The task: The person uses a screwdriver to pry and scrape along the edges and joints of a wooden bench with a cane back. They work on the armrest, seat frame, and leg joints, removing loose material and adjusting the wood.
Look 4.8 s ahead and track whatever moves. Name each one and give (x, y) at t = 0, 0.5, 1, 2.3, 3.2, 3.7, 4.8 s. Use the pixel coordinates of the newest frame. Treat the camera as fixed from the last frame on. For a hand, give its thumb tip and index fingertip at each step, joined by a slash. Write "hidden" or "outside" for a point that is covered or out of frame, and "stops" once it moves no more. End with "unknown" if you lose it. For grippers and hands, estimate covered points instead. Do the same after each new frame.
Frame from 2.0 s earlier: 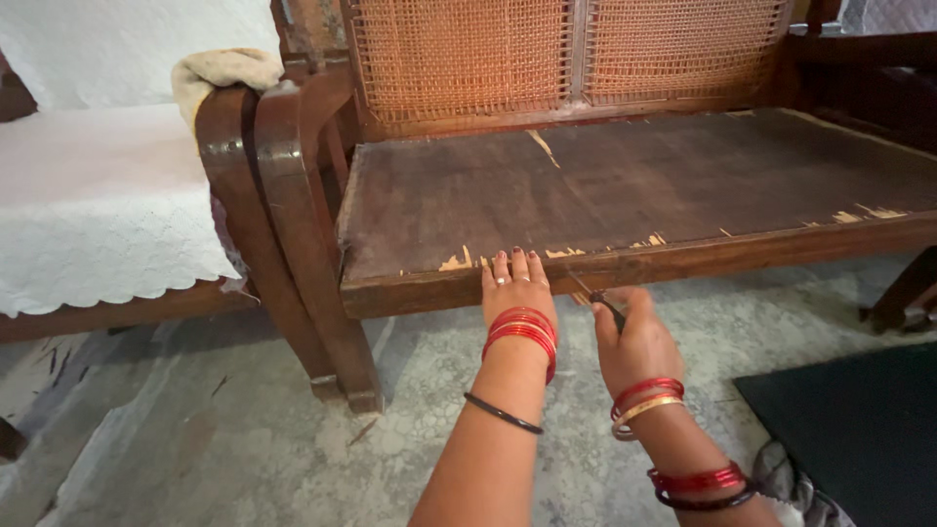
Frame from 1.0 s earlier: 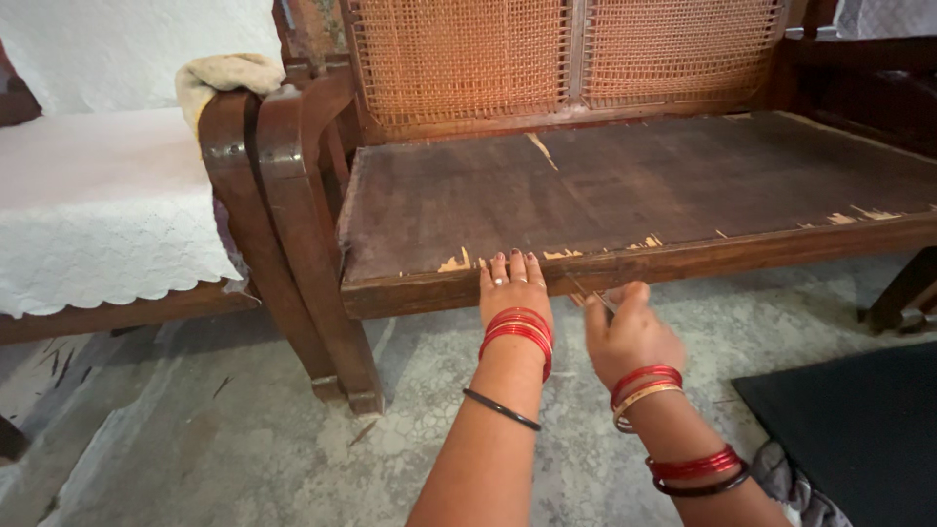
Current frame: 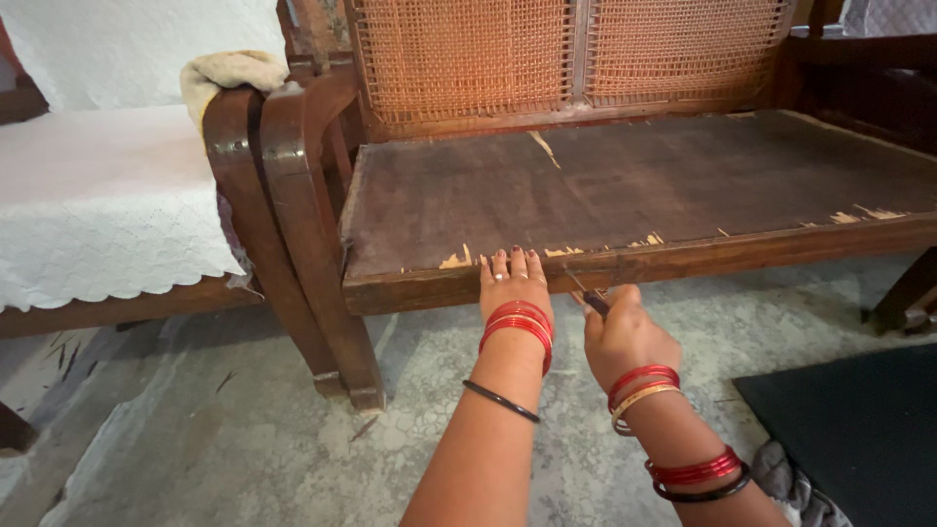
right hand: (591, 308)/(613, 307) (594, 315)/(619, 298) (595, 302)/(612, 309) (588, 313)/(611, 298) (582, 308)/(598, 303) (579, 301)/(586, 314) (583, 299)/(590, 303)

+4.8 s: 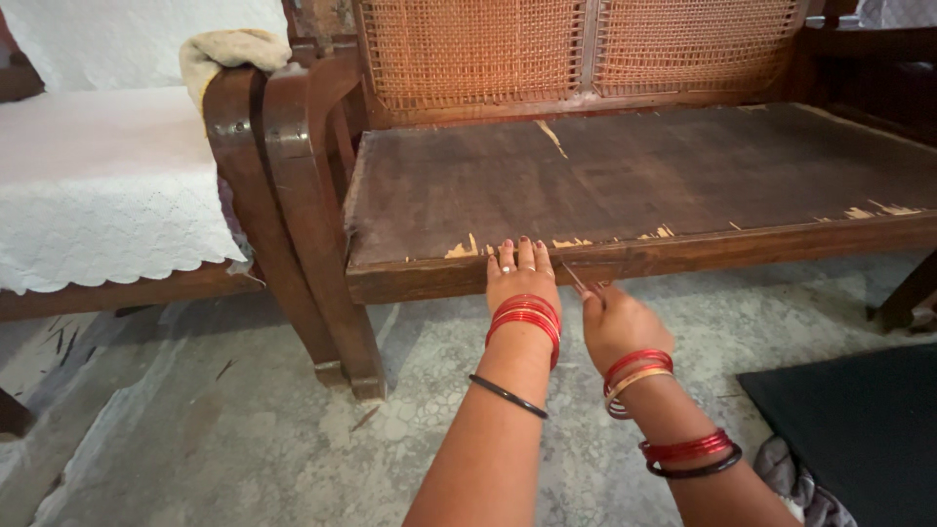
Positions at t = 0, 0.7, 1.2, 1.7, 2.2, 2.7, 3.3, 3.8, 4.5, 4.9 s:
black-handled screwdriver: (586, 290) (579, 290) (535, 292) (393, 307) (328, 319) (332, 311) stops
left hand: (546, 280)/(536, 239) (556, 296)/(539, 238) (526, 304)/(511, 279) (390, 333)/(384, 302) (328, 349)/(321, 316) (335, 346)/(325, 313) (332, 340)/(325, 312) (334, 326)/(324, 314) (325, 318)/(323, 317) (331, 304)/(311, 311)
right hand: (592, 296)/(598, 300) (579, 296)/(575, 313) (538, 299)/(516, 307) (446, 284)/(448, 278) (415, 259)/(431, 219) stops

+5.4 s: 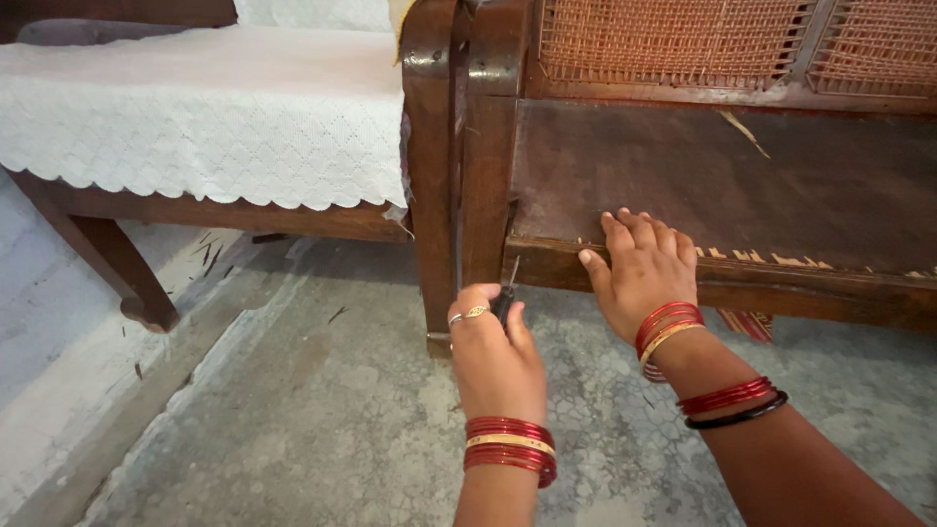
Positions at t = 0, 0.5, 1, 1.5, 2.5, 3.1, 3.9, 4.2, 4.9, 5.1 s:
left hand: (512, 297)/(491, 291) (522, 302)/(501, 307) (524, 289)/(507, 301) (507, 291)/(485, 291) (513, 290)/(500, 310) (506, 299)/(478, 289) (513, 300)/(505, 306) (514, 307)/(501, 302) (514, 303)/(508, 305) (512, 301)/(498, 291)

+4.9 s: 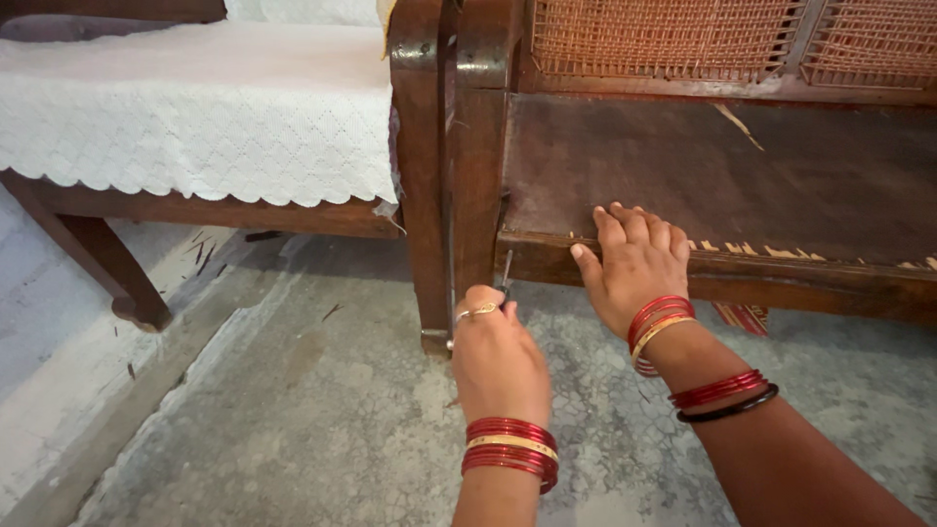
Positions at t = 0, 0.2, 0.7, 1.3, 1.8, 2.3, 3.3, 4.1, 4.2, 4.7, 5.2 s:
left hand: (503, 301)/(497, 303) (501, 299)/(487, 289) (498, 289)/(477, 290) (490, 289)/(476, 309) (492, 294)/(475, 287) (494, 298)/(477, 294) (503, 310)/(485, 305) (522, 303)/(506, 303) stops

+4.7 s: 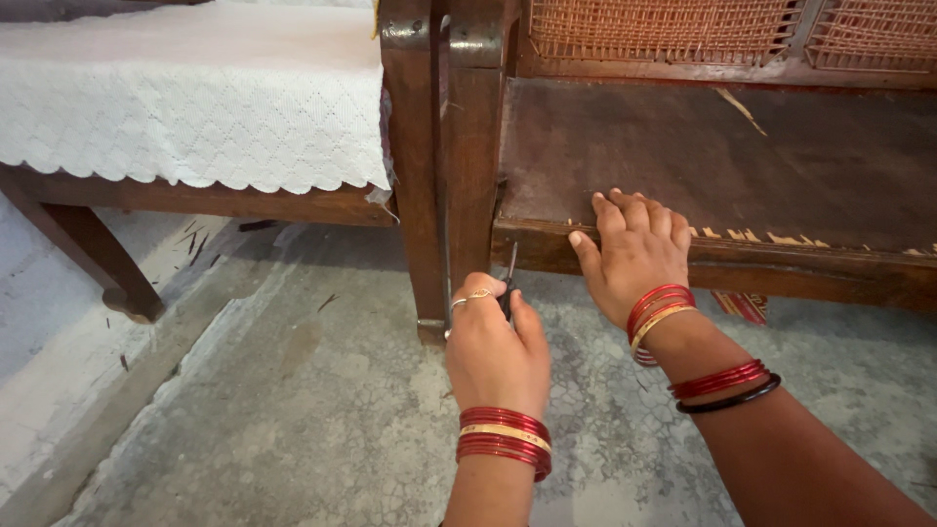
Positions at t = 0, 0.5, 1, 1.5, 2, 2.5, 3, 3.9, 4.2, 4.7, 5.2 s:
left hand: (517, 294)/(499, 294) (518, 291)/(500, 293) (518, 285)/(502, 286) (506, 267)/(490, 283) (514, 280)/(487, 279) (505, 270)/(481, 278) (516, 272)/(485, 280) (501, 272)/(474, 271) (514, 281)/(473, 271) (515, 288)/(486, 278) (504, 318)/(494, 297)

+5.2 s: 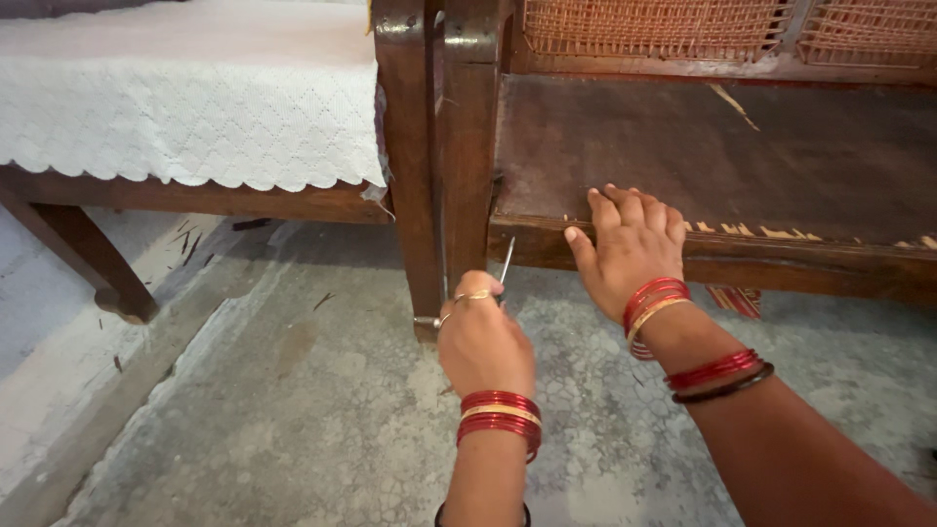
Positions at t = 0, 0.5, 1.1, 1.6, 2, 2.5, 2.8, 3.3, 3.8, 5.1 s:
black-handled screwdriver: (499, 285) (464, 351) (500, 368) (525, 326) (548, 283) hidden hidden hidden (559, 266) (555, 266)
left hand: (500, 309)/(490, 289) (449, 332)/(456, 325) (492, 360)/(492, 353) (518, 322)/(517, 320) (536, 305)/(525, 294) (526, 312)/(520, 303) (522, 312)/(518, 304) (521, 311)/(516, 303) (522, 293)/(513, 270) (524, 292)/(520, 273)
right hand: (571, 234)/(595, 191) (578, 230)/(600, 191) (573, 235)/(594, 194) (542, 352)/(548, 319) (566, 306)/(565, 288) (580, 265)/(571, 269) (581, 266)/(567, 279) (580, 268)/(570, 275) (578, 264)/(573, 280) (578, 266)/(576, 289)

